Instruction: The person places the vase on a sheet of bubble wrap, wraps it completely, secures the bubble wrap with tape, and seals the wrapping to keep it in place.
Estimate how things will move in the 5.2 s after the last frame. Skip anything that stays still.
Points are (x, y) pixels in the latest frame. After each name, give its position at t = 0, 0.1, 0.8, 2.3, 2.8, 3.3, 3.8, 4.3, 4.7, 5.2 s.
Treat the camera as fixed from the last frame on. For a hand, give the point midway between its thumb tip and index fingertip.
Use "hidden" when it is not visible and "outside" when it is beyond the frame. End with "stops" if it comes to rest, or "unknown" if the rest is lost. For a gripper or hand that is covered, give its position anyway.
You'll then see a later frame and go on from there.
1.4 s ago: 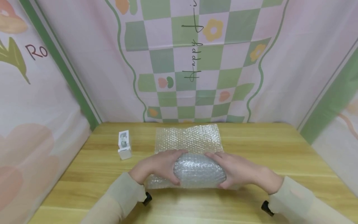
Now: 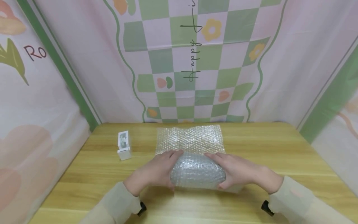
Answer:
left hand: (186, 170) (186, 169) (185, 166) (185, 166) (186, 163) (187, 167) (189, 167) (190, 165) stops
right hand: (219, 170) (219, 169) (218, 169) (218, 166) (219, 164) (218, 164) (218, 162) (218, 160) (219, 162) (218, 166)

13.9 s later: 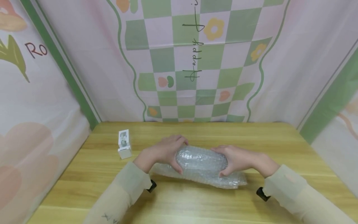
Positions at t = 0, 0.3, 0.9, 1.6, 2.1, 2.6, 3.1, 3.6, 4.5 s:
right hand: (223, 161) (223, 161) (223, 161) (221, 157) (220, 158) (220, 161) (219, 157) (219, 155) (221, 160)

